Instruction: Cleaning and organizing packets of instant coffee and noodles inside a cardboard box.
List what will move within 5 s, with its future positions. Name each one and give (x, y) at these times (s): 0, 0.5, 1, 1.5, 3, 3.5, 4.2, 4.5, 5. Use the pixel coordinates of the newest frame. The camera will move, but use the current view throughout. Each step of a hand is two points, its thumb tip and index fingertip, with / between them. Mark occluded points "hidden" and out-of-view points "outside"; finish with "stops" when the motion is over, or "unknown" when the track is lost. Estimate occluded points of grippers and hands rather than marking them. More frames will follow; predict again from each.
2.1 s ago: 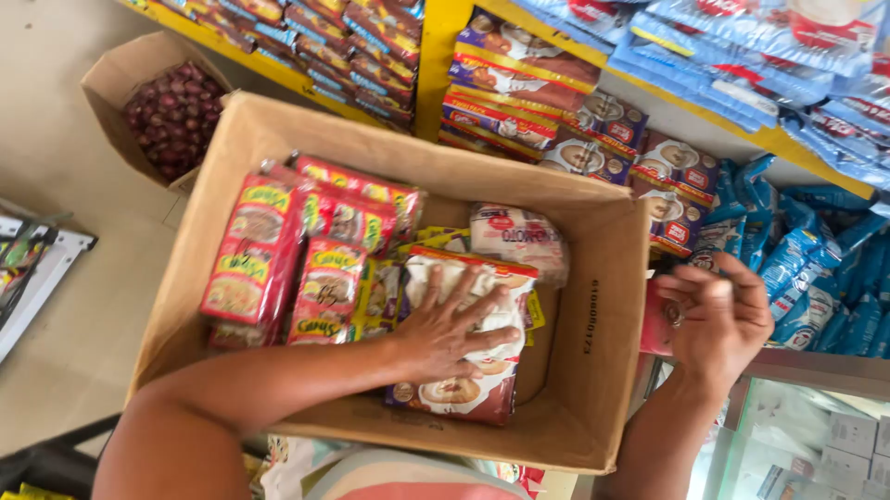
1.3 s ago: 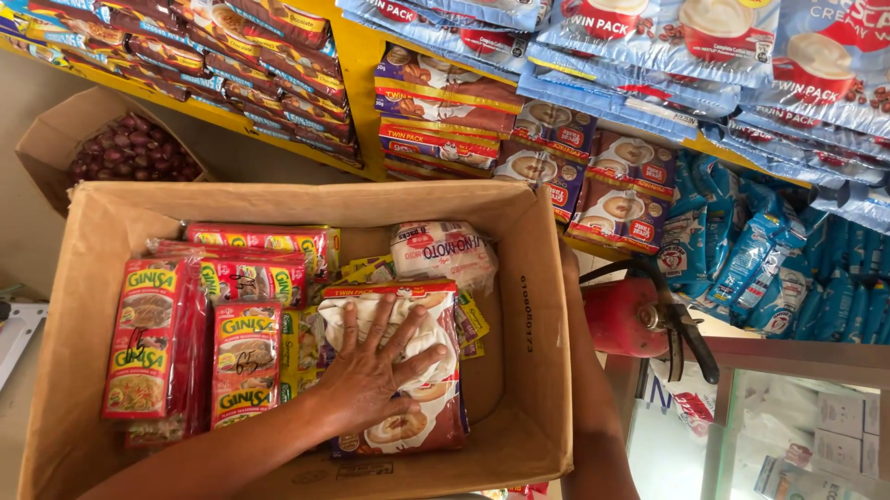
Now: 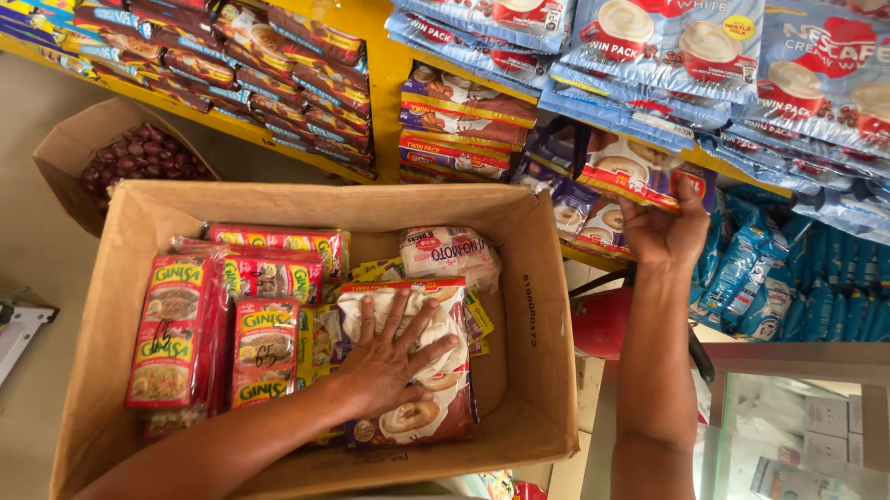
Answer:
white cleaning cloth: (396, 322) (395, 322) (397, 317) (399, 306) (342, 203) (374, 181) (448, 267) (422, 232) (423, 231)
purple-brown Great Taste coffee sachet strip: (629, 172) (566, 205) (572, 202) (616, 215) (404, 273) (411, 271) (406, 253) (417, 278) (429, 275)
left hand: (431, 402)/(454, 339) (431, 395)/(452, 332) (435, 392)/(454, 329) (434, 385)/(455, 325) (368, 221)/(375, 188) (364, 196)/(355, 154) (457, 297)/(466, 266) (431, 256)/(426, 219) (423, 256)/(421, 223)
right hand: (688, 177)/(674, 161) (572, 250)/(534, 246) (585, 247)/(546, 238) (620, 238)/(641, 235) (494, 298)/(489, 222) (465, 261)/(459, 235) (456, 312)/(458, 256) (446, 303)/(449, 248) (465, 280)/(466, 242)

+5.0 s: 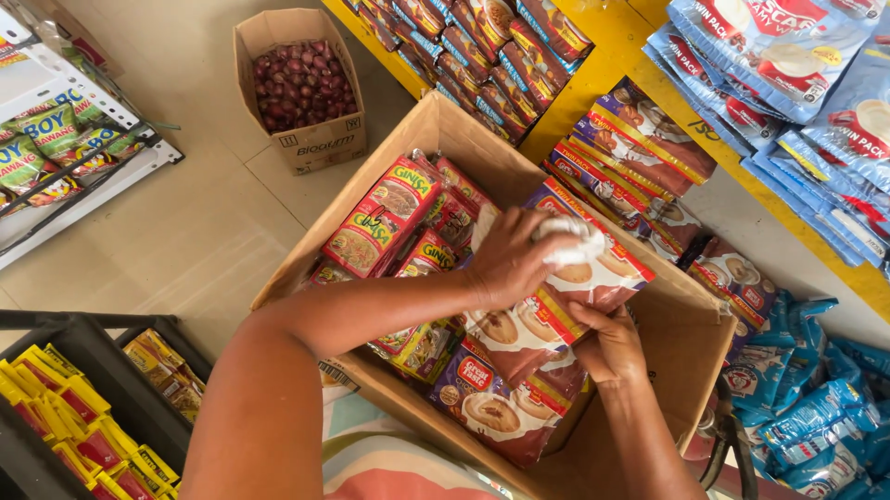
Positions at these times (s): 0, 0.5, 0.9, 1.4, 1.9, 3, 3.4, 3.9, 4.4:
white cleaning cloth: (570, 243) (548, 222) (552, 244) (547, 252) (555, 267) (540, 222) (585, 241) (502, 197) (547, 167)
purple-brown Great Taste coffee sachet strip: (553, 285) (570, 274) (570, 268) (567, 270) (567, 270) (562, 266) (559, 280) (568, 273) (597, 288)
left hand: (554, 265)/(576, 235) (544, 248)/(558, 219) (543, 271)/(559, 251) (536, 265)/(550, 245) (544, 292)/(562, 271) (532, 235)/(541, 217) (563, 268)/(593, 229) (503, 189)/(524, 190) (536, 235)/(580, 180)
right hand: (576, 305)/(586, 270) (607, 293)/(607, 264) (607, 287)/(606, 261) (602, 288)/(603, 262) (599, 288)/(603, 264) (597, 285)/(600, 259) (578, 297)/(599, 264) (632, 289)/(617, 261) (661, 283)/(632, 261)

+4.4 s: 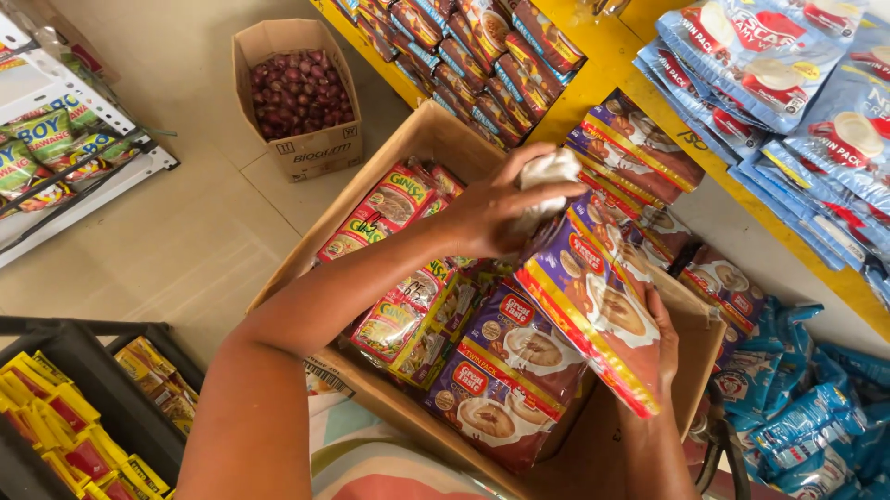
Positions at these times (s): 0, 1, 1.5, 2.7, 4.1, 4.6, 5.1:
white cleaning cloth: (547, 181) (456, 282) (585, 235) (519, 282) (462, 257) (450, 252) (459, 278)
purple-brown Great Taste coffee sachet strip: (595, 299) (605, 279) (584, 283) (559, 301) (618, 283) (615, 307) (544, 376)
left hand: (536, 246)/(579, 194) (550, 279)/(565, 253) (580, 265)/(594, 197) (574, 351)/(607, 303) (528, 198)/(494, 206) (536, 201)/(532, 202) (531, 257)/(532, 251)
right hand: (658, 294)/(629, 272) (603, 350)/(666, 262) (601, 312)/(606, 274) (579, 320)/(585, 288) (699, 308)/(670, 269) (698, 321)/(681, 281) (583, 378)/(587, 360)

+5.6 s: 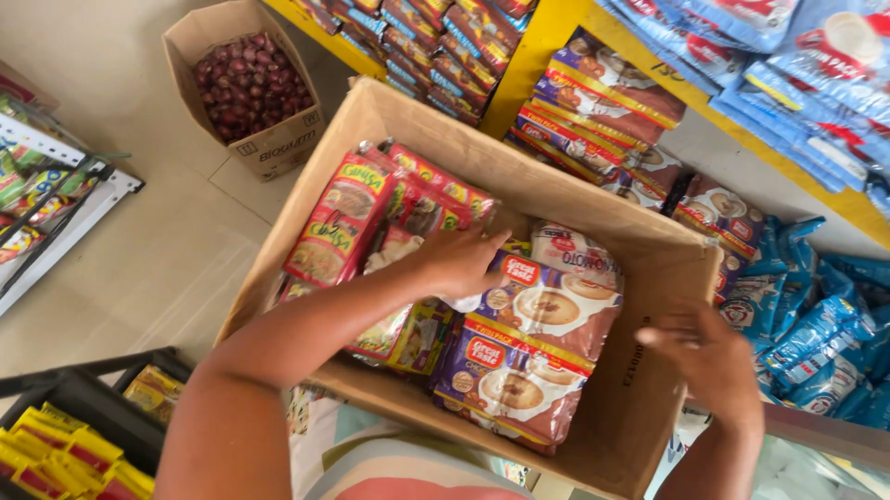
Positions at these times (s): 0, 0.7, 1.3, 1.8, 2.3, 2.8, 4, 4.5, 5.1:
white cleaning cloth: (462, 294) (414, 304) (415, 301) (411, 304) (417, 309) (452, 337) (337, 307) (359, 238) (445, 154)
purple-brown Great Taste coffee sachet strip: (719, 226) (719, 226) (767, 250) (754, 266) outside (861, 483) (404, 308) (409, 281) (400, 287)
left hand: (505, 282)/(504, 225) (506, 352)/(506, 338) (504, 349)/(504, 335) (505, 351)/(506, 338) (514, 365)/(515, 353) (512, 333)/(515, 308) (427, 241)/(408, 226) (376, 134)/(375, 136) (433, 196)/(438, 145)
right hand: (646, 334)/(672, 303) (659, 309)/(651, 301) (765, 279)/(717, 263) (732, 275)/(719, 260) (872, 357)/(855, 328) (797, 402)/(784, 348) (526, 292)/(527, 239) (499, 270)/(504, 249) (496, 272)/(503, 250)

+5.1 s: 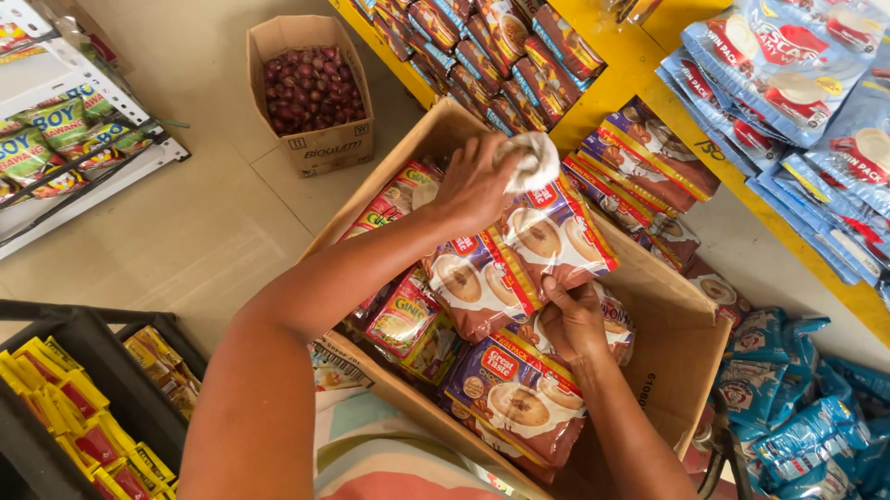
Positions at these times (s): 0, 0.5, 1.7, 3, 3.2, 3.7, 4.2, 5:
white cleaning cloth: (526, 162) (497, 145) (446, 198) (406, 273) (506, 277) (491, 154) (522, 180) (449, 221)
purple-brown Great Taste coffee sachet strip: (512, 257) (504, 251) (508, 252) (507, 250) (519, 241) (497, 250) (501, 257) (511, 283)
left hand: (504, 199)/(522, 154) (498, 178)/(512, 129) (465, 248)/(489, 248) (401, 326)/(418, 323) (464, 305)/(504, 295) (464, 192)/(499, 178) (514, 210)/(529, 173) (531, 344)/(522, 219)
right hand: (549, 280)/(559, 261) (538, 286)/(551, 263) (542, 287)/(554, 271) (535, 287)/(548, 259) (539, 288)/(550, 258) (535, 288)/(549, 264) (535, 288)/(550, 269) (623, 282)/(541, 267)

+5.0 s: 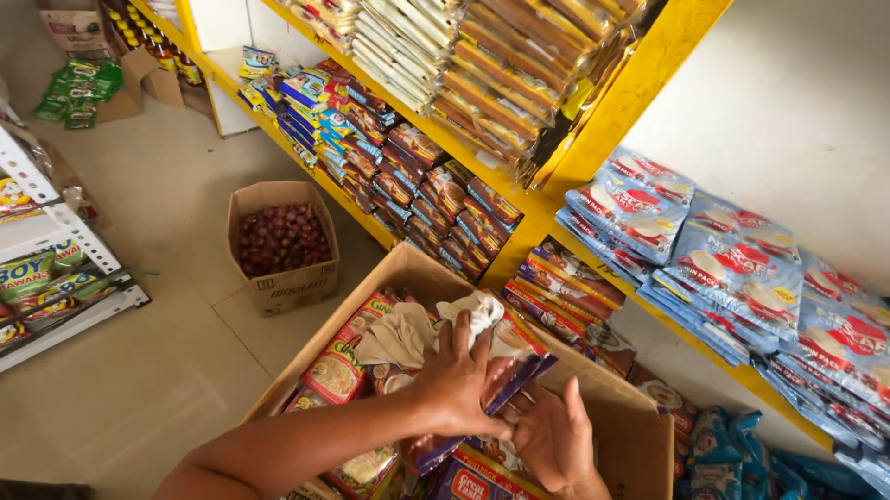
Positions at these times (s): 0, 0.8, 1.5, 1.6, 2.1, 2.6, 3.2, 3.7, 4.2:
white cleaning cloth: (424, 331) (478, 347) (535, 363) (540, 369) (526, 377) (510, 365) (441, 341) (437, 346) (431, 353)
purple-brown Great Taste coffee sachet strip: (480, 382) (510, 393) (520, 396) (509, 400) (500, 411) (505, 406) (501, 395) (539, 404) (532, 362)
left hand: (502, 439)/(484, 325) (464, 340)/(465, 345) (554, 464)/(591, 452) (544, 437)/(578, 435) (545, 437)/(577, 421) (538, 418)/(551, 399) (439, 357)/(457, 335) (507, 359)/(524, 345) (556, 266)/(550, 249)
right hand: (570, 374)/(504, 366) (584, 462)/(547, 420) (550, 426)/(557, 406) (519, 439)/(533, 413) (513, 431)/(530, 402) (588, 413)/(537, 392) (597, 421)/(543, 396) (633, 412)/(587, 389) (548, 410)/(578, 381)

